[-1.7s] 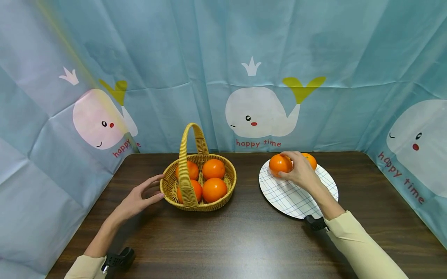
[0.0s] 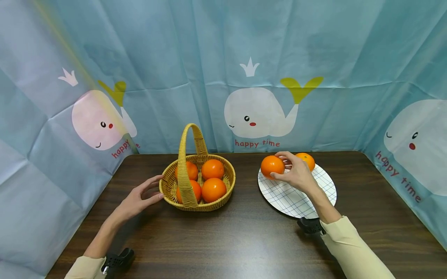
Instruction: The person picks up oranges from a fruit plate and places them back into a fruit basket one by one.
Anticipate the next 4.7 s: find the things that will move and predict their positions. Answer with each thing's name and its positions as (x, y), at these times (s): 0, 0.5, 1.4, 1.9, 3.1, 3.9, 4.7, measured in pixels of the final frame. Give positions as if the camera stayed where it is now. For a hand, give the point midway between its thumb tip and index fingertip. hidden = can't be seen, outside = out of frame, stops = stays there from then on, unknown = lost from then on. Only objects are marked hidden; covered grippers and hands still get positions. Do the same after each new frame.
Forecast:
round orange: (272, 167) (256, 163) (230, 159) (222, 162) (196, 169) stops
right hand: (270, 166) (253, 162) (227, 159) (222, 161) (237, 161) (261, 165) (283, 173)

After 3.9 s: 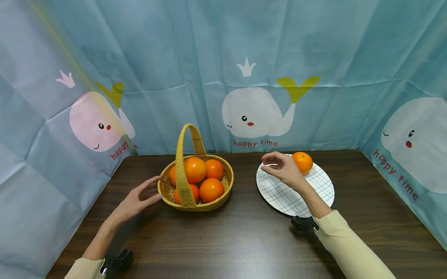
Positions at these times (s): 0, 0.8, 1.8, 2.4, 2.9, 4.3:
orange with a dark stem spot: (302, 163) (302, 163) (302, 163) (300, 163) (301, 163) (262, 158)
right hand: (259, 165) (281, 172) (311, 165) (304, 158) (299, 161) (260, 157)

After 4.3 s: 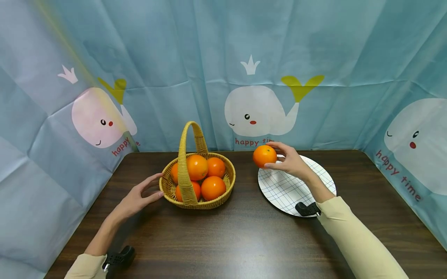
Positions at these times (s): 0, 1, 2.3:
orange with a dark stem spot: (265, 157) (231, 161) (225, 167)
right hand: (262, 155) (227, 160) (250, 163)

